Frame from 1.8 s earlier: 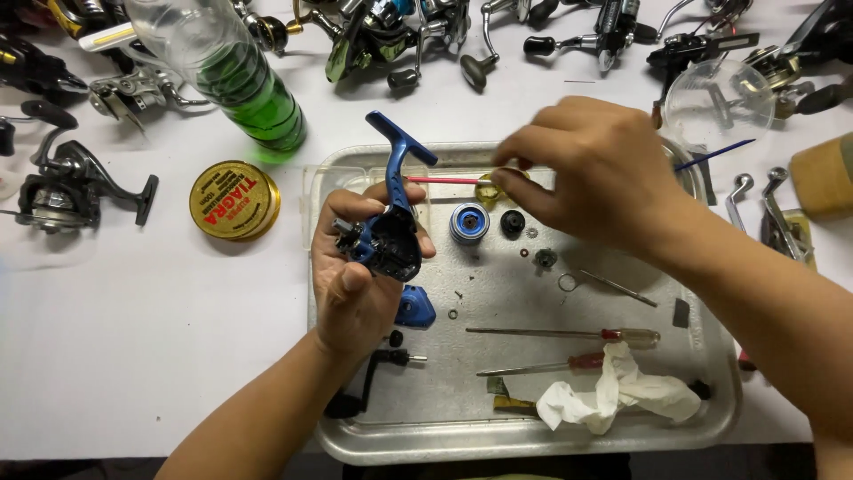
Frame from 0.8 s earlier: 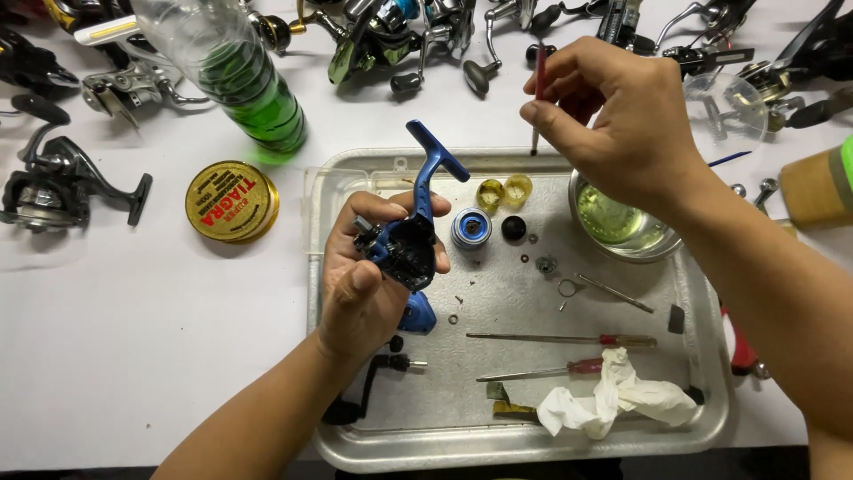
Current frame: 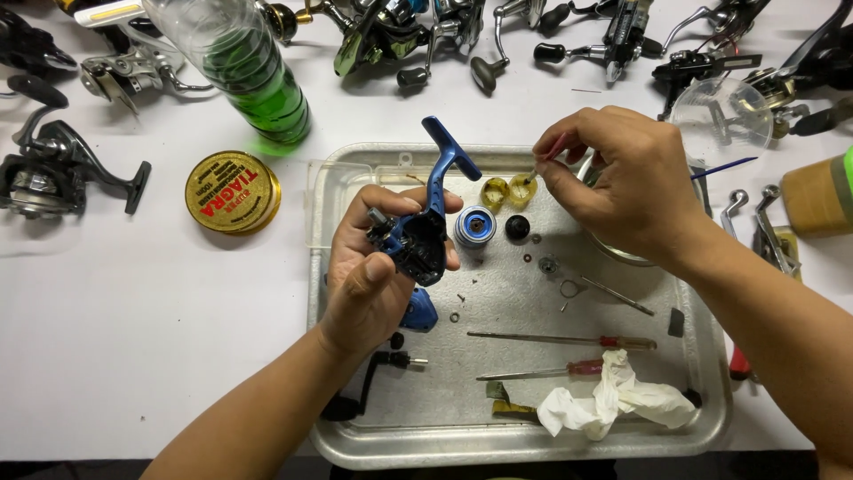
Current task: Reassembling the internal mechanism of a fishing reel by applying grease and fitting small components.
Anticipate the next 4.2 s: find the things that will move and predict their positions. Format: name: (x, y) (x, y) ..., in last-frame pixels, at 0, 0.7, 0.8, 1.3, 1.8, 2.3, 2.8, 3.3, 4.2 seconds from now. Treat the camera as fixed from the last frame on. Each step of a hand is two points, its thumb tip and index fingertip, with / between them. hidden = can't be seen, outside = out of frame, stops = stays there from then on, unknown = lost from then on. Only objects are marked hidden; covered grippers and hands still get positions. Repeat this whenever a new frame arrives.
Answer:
blue fishing reel body: (421, 236) (422, 236) (422, 237) (426, 237) (459, 252) (476, 265) (481, 271) (484, 278) (487, 282)
pink-handled brush: (550, 155) (549, 161) (549, 161) (550, 162) (755, 168) (622, 294) (588, 285) (583, 287) (583, 297)
left hand: (385, 260)/(410, 215) (387, 260)/(412, 216) (388, 260)/(413, 216) (392, 261)/(416, 216) (422, 265)/(454, 233) (436, 266)/(475, 244) (444, 269)/(484, 250) (451, 279)/(490, 257) (456, 287)/(495, 262)
right hand: (543, 161)/(540, 155) (534, 175)/(540, 165) (534, 175)/(542, 165) (532, 177)/(538, 167) (689, 177)/(729, 159) (614, 295)/(647, 288) (577, 287)/(601, 280) (567, 289)/(592, 283) (569, 298)/(590, 289)

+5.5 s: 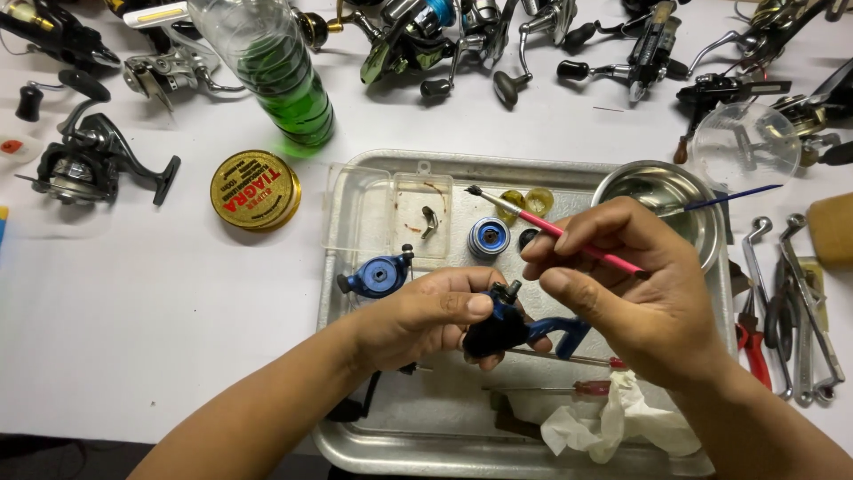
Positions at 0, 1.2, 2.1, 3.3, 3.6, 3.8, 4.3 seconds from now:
blue fishing reel body: (512, 328) (511, 335) (506, 323) (505, 319) (503, 307) (502, 304) (498, 302)
pink-handled brush: (556, 232) (552, 219) (597, 187) (593, 189) (681, 244) (623, 313) (573, 303)
left hand: (488, 308)/(502, 311) (497, 303)/(525, 318) (489, 299)/(495, 307) (491, 292)/(496, 303) (489, 273)/(518, 294) (487, 270)/(487, 298) (484, 259)/(519, 304)
right hand: (548, 282)/(566, 254) (544, 280)/(565, 237) (568, 188)/(574, 179) (567, 187)/(574, 184) (681, 240)/(695, 226) (625, 312)/(634, 304) (557, 303)/(568, 299)

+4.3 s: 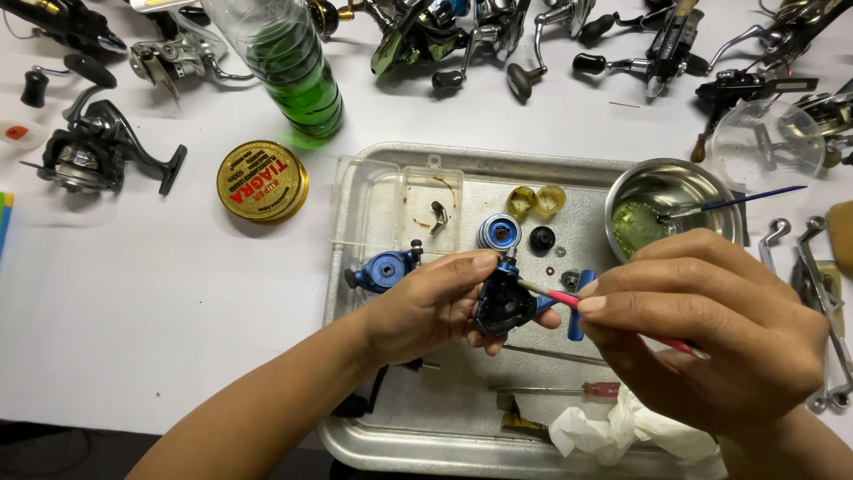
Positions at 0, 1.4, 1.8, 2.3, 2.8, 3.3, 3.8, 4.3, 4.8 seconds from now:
blue fishing reel body: (510, 303) (511, 308) (512, 310) (521, 331) (514, 361) (515, 357) (515, 353) (515, 310) (503, 281)
pink-handled brush: (593, 308) (577, 325) (588, 328) (648, 247) (563, 236) (546, 238) (547, 232) (705, 177) (635, 291)
left hand: (497, 259)/(531, 306) (498, 270)/(515, 308) (500, 272)/(522, 308) (503, 297)/(506, 314) (500, 317)/(504, 338) (506, 306)/(516, 345) (506, 306)/(520, 342) (491, 266)/(519, 301) (475, 239)/(515, 257)
right hand: (576, 307)/(588, 304) (570, 330)/(579, 320) (580, 333)/(589, 322) (652, 283)/(652, 268) (557, 304)/(574, 278) (540, 307)/(566, 272) (541, 311)/(567, 269) (778, 204)/(732, 173) (654, 301)/(674, 285)

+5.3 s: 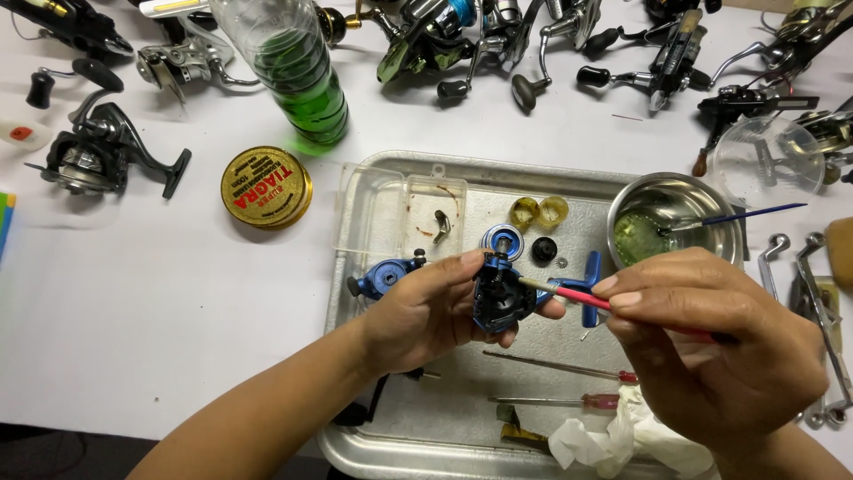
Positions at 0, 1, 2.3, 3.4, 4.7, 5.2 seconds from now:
blue fishing reel body: (508, 296) (513, 308) (514, 305) (514, 312) (518, 321) (519, 359)
pink-handled brush: (602, 304) (602, 330) (569, 344) (589, 347) (599, 354) (615, 244)
left hand: (484, 256)/(526, 278) (494, 274)/(515, 300) (497, 272)/(534, 292) (496, 285)/(518, 290) (498, 300)/(507, 302) (499, 323)/(522, 346)
right hand: (615, 313)/(622, 300) (614, 339)/(616, 330) (575, 368)/(578, 351) (591, 373)/(598, 354) (604, 380)/(613, 352) (653, 280)/(624, 265)

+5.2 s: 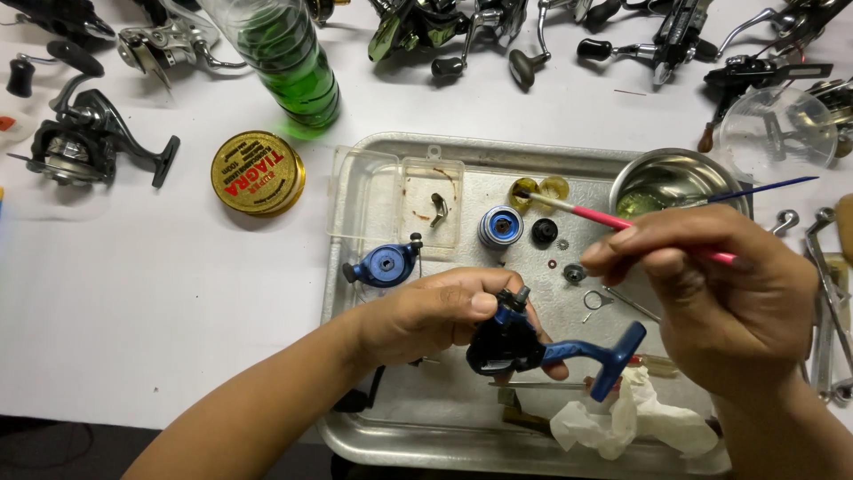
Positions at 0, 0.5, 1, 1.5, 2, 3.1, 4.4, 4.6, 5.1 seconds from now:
blue fishing reel body: (517, 344) (515, 349) (513, 346) (514, 344) (512, 301) (510, 292) (515, 299) stops
pink-handled brush: (616, 223) (562, 210) (549, 221) (549, 217) (697, 199) (610, 296) (601, 322) (604, 309) (593, 331)
left hand: (495, 307)/(520, 331) (508, 298)/(522, 335) (506, 292)/(519, 334) (504, 291)/(537, 323) (492, 250)/(516, 302) (492, 248)/(533, 292) (498, 266)/(494, 281) (505, 267)/(526, 285) (504, 275)/(501, 284)
right hand: (656, 258)/(625, 244) (550, 290)/(572, 244) (537, 297)/(560, 253) (540, 298)/(562, 249) (791, 226)/(741, 186) (624, 302)/(629, 285) (609, 327)/(610, 313) (612, 317)/(613, 300) (597, 337)/(602, 323)

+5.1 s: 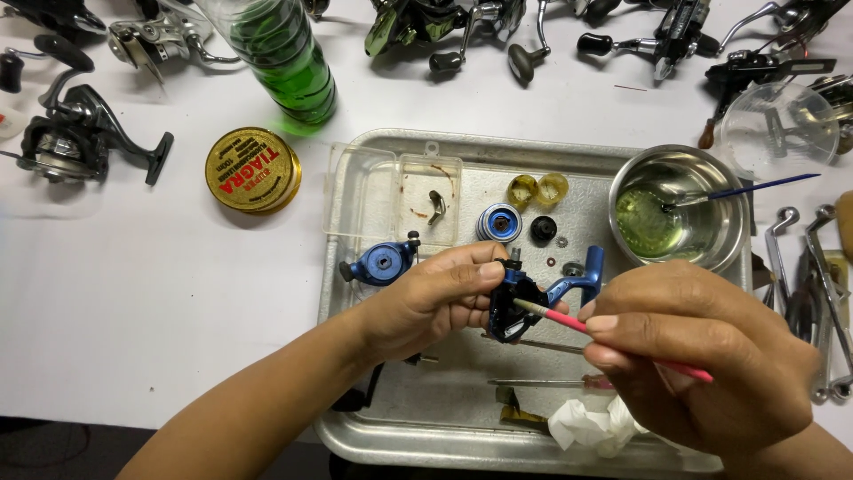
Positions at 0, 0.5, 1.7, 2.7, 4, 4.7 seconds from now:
blue fishing reel body: (518, 300) (519, 303) (518, 304) (520, 310) (518, 313) (520, 319)
pink-handled brush: (594, 332) (596, 327) (589, 335) (601, 349) (601, 347) (688, 314)
left hand: (504, 275)/(500, 283) (504, 276)/(504, 284) (501, 277)/(505, 285) (500, 281)/(509, 290) (498, 281)/(514, 290) (493, 273)/(527, 307)
right hand: (599, 339)/(604, 324) (600, 340)/(605, 325) (594, 348)/(598, 332) (601, 356)/(607, 340) (605, 362)/(612, 339) (781, 347)/(750, 307)

